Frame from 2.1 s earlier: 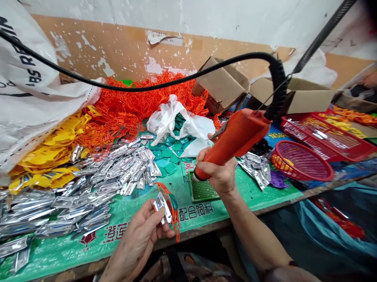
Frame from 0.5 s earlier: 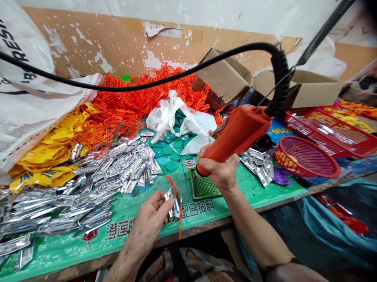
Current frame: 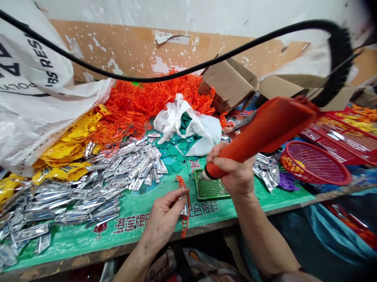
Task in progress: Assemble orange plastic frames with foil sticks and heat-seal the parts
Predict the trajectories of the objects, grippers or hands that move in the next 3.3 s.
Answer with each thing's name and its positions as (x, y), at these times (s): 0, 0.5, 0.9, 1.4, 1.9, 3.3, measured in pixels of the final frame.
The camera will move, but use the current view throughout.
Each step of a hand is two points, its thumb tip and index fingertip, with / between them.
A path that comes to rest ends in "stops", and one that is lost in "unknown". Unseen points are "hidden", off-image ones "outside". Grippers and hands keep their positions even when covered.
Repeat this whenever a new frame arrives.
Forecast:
orange electric screwdriver: (264, 135) (284, 141) (280, 140) (282, 144) (286, 142) (269, 166)
left hand: (188, 197)/(191, 191) (192, 201)/(195, 202) (192, 201)/(194, 206) (192, 201)/(194, 207) (181, 197)/(178, 181) (183, 200)/(184, 203)
right hand: (215, 160)/(219, 157) (216, 179)/(222, 155) (213, 182)/(219, 161) (211, 184)/(218, 153) (211, 185)/(221, 153) (189, 204)/(195, 200)

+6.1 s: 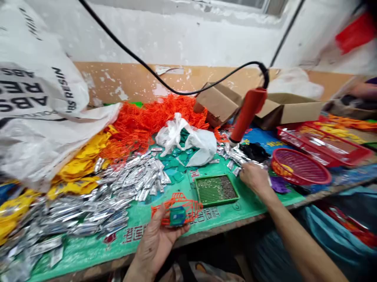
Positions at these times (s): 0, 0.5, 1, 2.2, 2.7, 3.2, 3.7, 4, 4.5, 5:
orange plastic frame with teal insert: (177, 213) (173, 213) (185, 207) (175, 211) (181, 204) (192, 210) (194, 212) (194, 212) (191, 209) (188, 208)
silver foil stick: hidden hidden hidden (183, 210) (188, 218) (197, 226) (198, 229) (198, 229) hidden hidden
left hand: (167, 203)/(172, 203) (164, 203)/(170, 201) (175, 208)/(176, 197) (182, 223)/(183, 205) (181, 219)/(184, 209) (181, 232)/(194, 225) (178, 234)/(196, 230) (178, 235)/(196, 231) (176, 228)/(191, 220) (173, 229)/(184, 226)
right hand: (243, 170)/(242, 171) (243, 164)/(240, 163) unknown

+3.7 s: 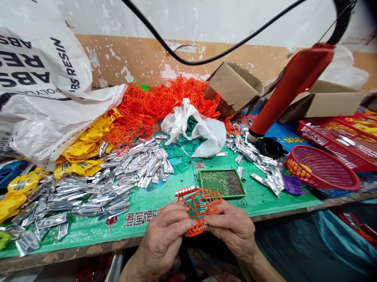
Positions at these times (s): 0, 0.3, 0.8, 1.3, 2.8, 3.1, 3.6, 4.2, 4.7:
orange electric screwdriver: (290, 88) (290, 88) (290, 88) (290, 88) (290, 88) (290, 88) (290, 88) (254, 103) (257, 135)
orange plastic frame with teal insert: (198, 207) (198, 207) (195, 203) (191, 201) (193, 209) (187, 208) (174, 215) (182, 213) (186, 213)
silver foil stick: (201, 225) (201, 225) hidden hidden (195, 225) (188, 221) (174, 208) (184, 203) (186, 203)
left hand: (179, 226)/(199, 226) (180, 227)/(199, 227) (177, 220)/(195, 215) (175, 220)/(186, 219) (184, 227)/(194, 215) (185, 224)/(190, 232) (179, 204)/(182, 207) (189, 201)/(191, 201) (193, 202)/(192, 199)
right hand: (207, 231)/(206, 222) (207, 228)/(204, 221) (212, 216)/(202, 216) (207, 217)/(199, 215) (195, 224)/(198, 225) (190, 221)/(186, 222) (242, 153)/(252, 141) (219, 131)/(226, 125) (224, 151)/(228, 150)

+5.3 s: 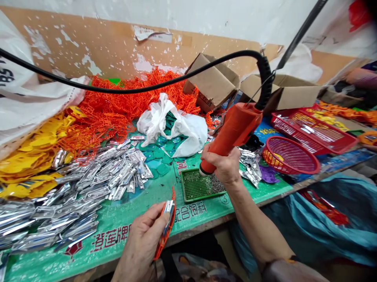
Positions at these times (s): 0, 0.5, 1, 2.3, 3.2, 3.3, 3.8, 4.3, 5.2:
orange electric screwdriver: (231, 136) (241, 129) hidden hidden (236, 140) (236, 141) (235, 142) (235, 142) hidden
orange plastic frame with teal insert: (167, 224) (168, 224) (169, 227) (173, 229) (167, 216) (167, 217) (169, 218) (170, 218) (173, 219)
silver foil stick: (168, 212) (169, 211) (171, 214) (174, 217) (161, 212) (161, 212) (164, 213) (166, 211) (171, 212)
left hand: (173, 212)/(176, 205) (176, 208)/(179, 203) (180, 211)/(184, 203) (180, 214)/(183, 204) (165, 204)/(161, 206) (165, 205)/(161, 206) (168, 203)/(163, 209) (170, 203)/(169, 208) (175, 203)/(170, 207)
right hand: (202, 153)/(207, 152) (207, 148)/(212, 148) (195, 181)/(204, 162) (179, 199)/(185, 184) (204, 158)/(208, 158) (204, 159)/(208, 159) (203, 159)/(207, 158) (202, 159)/(206, 158) (186, 198)/(196, 162)

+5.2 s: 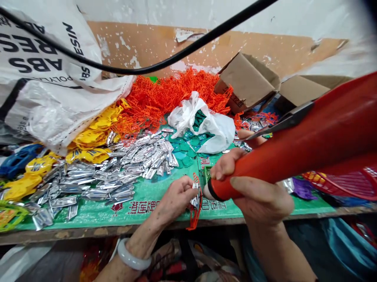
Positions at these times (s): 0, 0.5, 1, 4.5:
orange electric screwdriver: (303, 139) (295, 142) (297, 143) (297, 135)
silver foil stick: (195, 197) (195, 196) (196, 196) (185, 201)
left hand: (199, 189)/(195, 192) (199, 190)/(195, 192) (200, 191)/(196, 193) (187, 188)/(185, 195)
right hand: (228, 177)/(240, 149) (216, 184)/(224, 153) (213, 185)/(218, 160) (235, 159)/(251, 139)

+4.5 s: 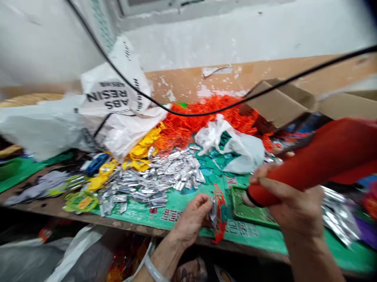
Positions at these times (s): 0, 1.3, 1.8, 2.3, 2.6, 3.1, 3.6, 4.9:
orange electric screwdriver: (318, 161) hidden hidden hidden hidden (316, 107) stops
orange plastic frame with teal insert: (219, 213) hidden hidden (75, 264) (124, 214) (186, 183) (204, 181) (207, 189)
yellow plastic toy shell: hidden hidden hidden (90, 228) (133, 203) (193, 183) (222, 191) (226, 196)

